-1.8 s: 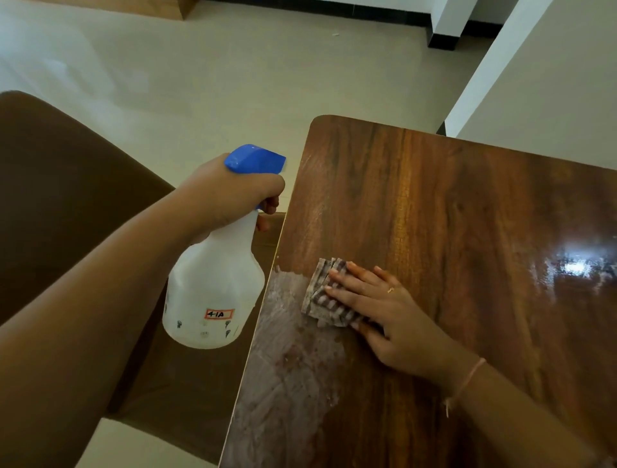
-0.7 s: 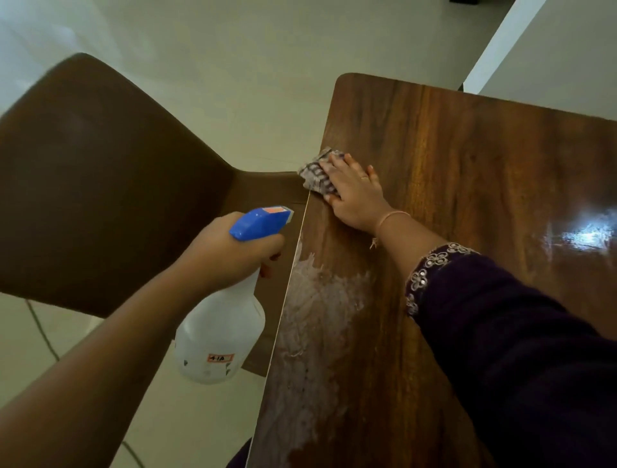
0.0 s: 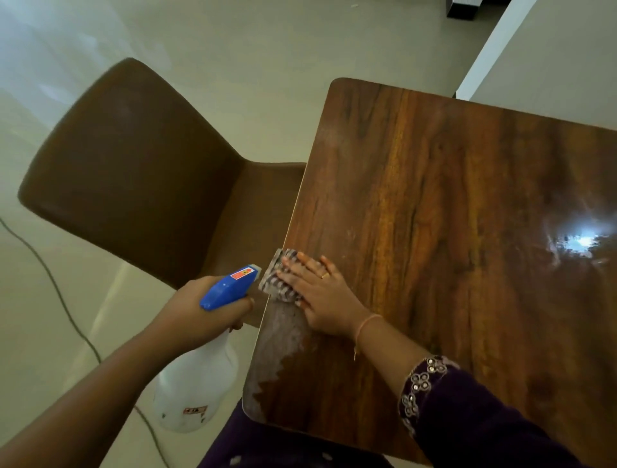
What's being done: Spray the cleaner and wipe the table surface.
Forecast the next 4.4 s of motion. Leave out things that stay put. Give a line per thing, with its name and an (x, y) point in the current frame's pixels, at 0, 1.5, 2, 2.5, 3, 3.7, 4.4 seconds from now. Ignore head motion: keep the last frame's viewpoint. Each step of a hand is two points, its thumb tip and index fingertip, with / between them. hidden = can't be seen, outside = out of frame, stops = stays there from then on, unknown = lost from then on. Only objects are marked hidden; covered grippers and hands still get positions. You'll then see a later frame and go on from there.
white spray bottle with blue nozzle: (204, 365) (152, 408) (152, 415) (126, 444) (114, 449) (92, 454) (110, 431)
checkered cloth: (282, 276) (303, 310) (324, 245) (299, 270) (262, 347) (303, 346) (344, 382)
left hand: (253, 297)/(247, 302) (225, 327)/(215, 335) (230, 341)/(219, 347) (214, 369)/(195, 383) (207, 376)/(191, 386) (190, 386)/(173, 393) (205, 381)/(191, 385)
right hand: (297, 297)/(278, 264) (312, 343)/(310, 312) (331, 267)/(329, 232) (306, 288)/(302, 257) (286, 366)/(258, 335) (319, 372)/(304, 331) (348, 420)/(343, 375)

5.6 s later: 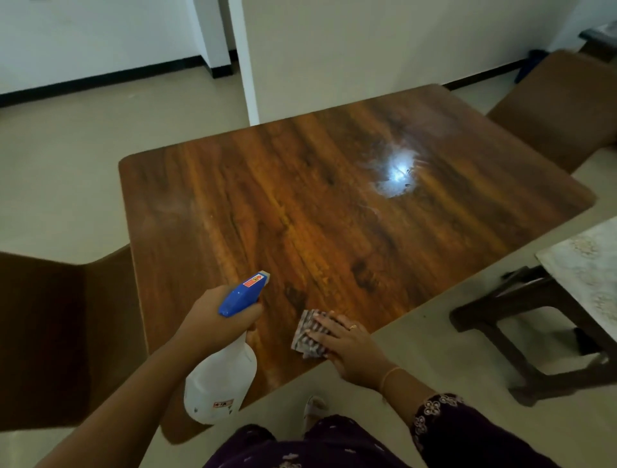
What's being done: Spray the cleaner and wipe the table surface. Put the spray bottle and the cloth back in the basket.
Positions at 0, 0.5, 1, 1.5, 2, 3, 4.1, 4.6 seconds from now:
white spray bottle with blue nozzle: (225, 365) (242, 357) (249, 352) (391, 344) outside outside outside outside
checkered cloth: (312, 333) (325, 332) (397, 305) (490, 326) outside outside outside outside
left hand: (267, 303)/(254, 311) (287, 304)/(280, 306) (296, 302)/(287, 305) (422, 300)/(416, 304) outside outside outside outside
right hand: (328, 358)/(312, 337) (336, 363)/(325, 339) (395, 311)/(401, 295) (514, 319)/(482, 306) outside outside outside outside

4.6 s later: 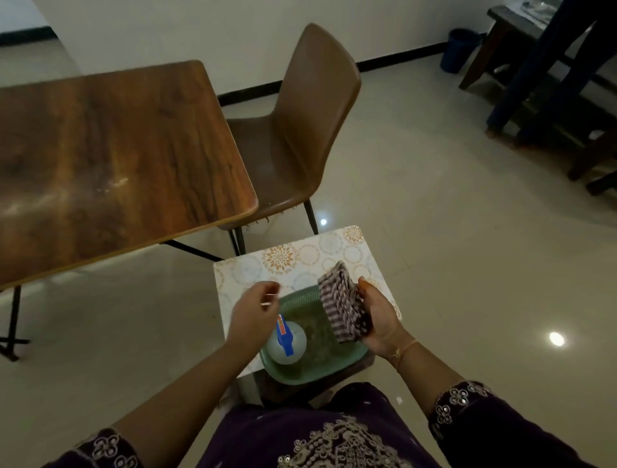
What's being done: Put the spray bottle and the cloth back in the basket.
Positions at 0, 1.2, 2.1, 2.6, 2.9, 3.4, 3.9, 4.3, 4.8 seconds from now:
checkered cloth: (343, 303) (324, 284) (316, 306) (329, 320) (335, 322) (330, 322) (325, 325) (331, 323) (332, 319)
left hand: (277, 295)/(278, 283) (294, 285)/(303, 282) (302, 299)/(310, 297) (304, 310)/(299, 301) (313, 309)/(322, 281) (309, 320)/(310, 319) (304, 342)/(300, 329) (306, 338)/(300, 327) (306, 323)/(296, 314)
right hand: (357, 281)/(332, 286) (351, 283)/(341, 273) (358, 304)/(352, 299) (353, 323)/(350, 314) (362, 319)/(362, 290) (350, 327)/(347, 334) (346, 324)/(345, 321) (318, 357)/(311, 343) (309, 337)/(310, 341)

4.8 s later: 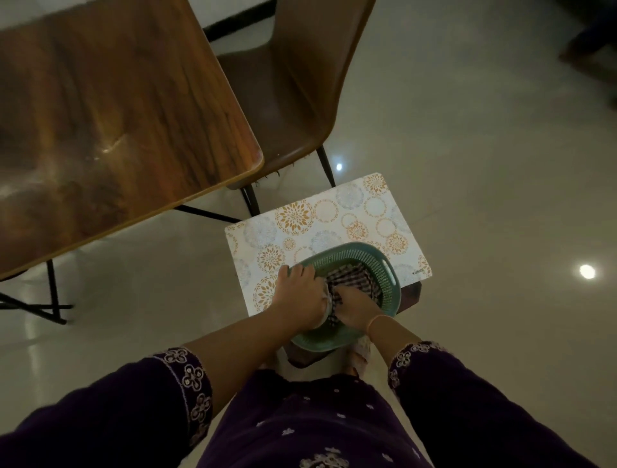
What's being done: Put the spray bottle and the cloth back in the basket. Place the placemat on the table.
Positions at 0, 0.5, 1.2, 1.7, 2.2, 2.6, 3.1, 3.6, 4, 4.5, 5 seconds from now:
checkered cloth: (355, 283) (352, 294) (335, 283) stops
green plastic basket: (342, 294) (342, 294) (339, 294) (341, 293) (343, 295) (337, 291) (335, 284) (322, 279) stops
floral patterned placemat: (326, 243) (326, 243) (320, 246) (322, 244) (322, 242) (311, 234) (265, 194) (228, 174) (205, 157) (172, 169) (118, 223)
left hand: (327, 292)/(316, 281) (291, 288)/(270, 266) (266, 313)/(261, 316) (250, 297)/(238, 286) (263, 280)/(251, 281) (243, 265)/(247, 262) (193, 226)/(197, 216) (142, 212)/(144, 199) (111, 209)/(111, 194) (79, 266)/(77, 245) (47, 339)/(26, 330)
right hand: (331, 302)/(332, 306) (334, 298)/(329, 291) (357, 314)/(351, 329) (345, 321)/(348, 311) (346, 326)/(352, 319) (348, 324)/(348, 308) (346, 318)/(349, 306) (336, 313)/(337, 303) (358, 297)/(365, 295) (272, 238)/(306, 220) (163, 273)/(162, 253)

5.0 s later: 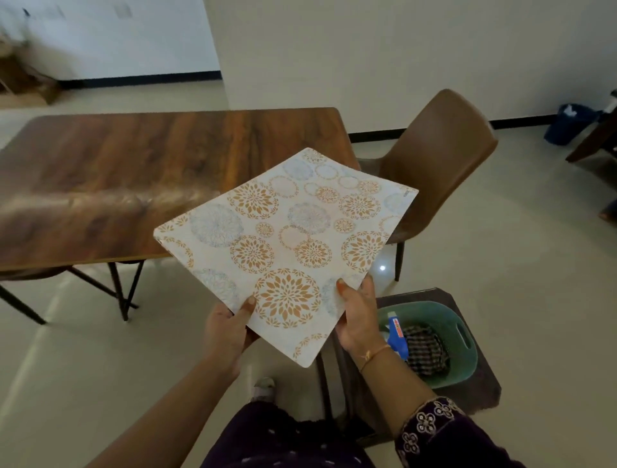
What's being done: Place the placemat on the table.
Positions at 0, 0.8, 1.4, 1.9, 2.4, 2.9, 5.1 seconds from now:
floral patterned placemat: (291, 241) (203, 181) (219, 150) (216, 104) (179, 87) (202, 82) (305, 164)
floral patterned placemat with KUBER lettering: hidden hidden hidden hidden (230, 85) (152, 117) (215, 139)
left hand: (252, 298)/(248, 286) (139, 197)/(146, 200) (179, 158)/(186, 163) (182, 124)/(183, 116) (154, 122)/(156, 113) (136, 111)/(144, 108) (175, 122)/(179, 124)
right hand: (335, 281)/(343, 267) (260, 206)/(275, 202) (280, 177)/(277, 167) (267, 124)/(272, 124) (222, 110)/(223, 82) (252, 102)/(250, 84) (343, 175)/(348, 169)

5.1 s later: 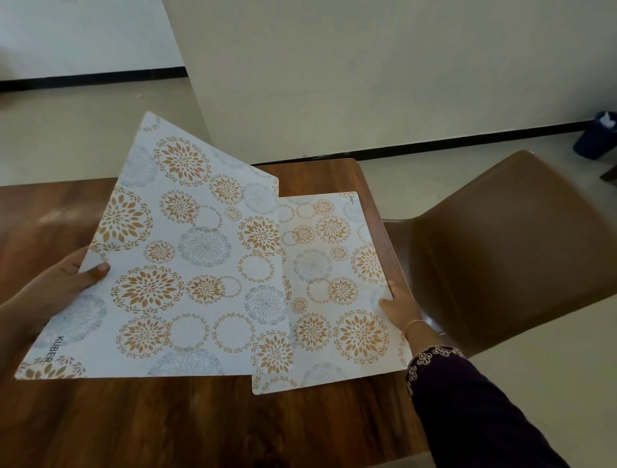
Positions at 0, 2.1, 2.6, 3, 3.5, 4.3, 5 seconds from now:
floral patterned placemat with KUBER lettering: (178, 265) hidden hidden (163, 287) (120, 332) (1, 378) outside
right hand: (384, 299)/(386, 280) (254, 375)/(278, 321) (293, 348)/(312, 323) (300, 344)/(320, 320) (241, 323)/(219, 332) (105, 382)/(109, 353) (54, 344)/(54, 325)

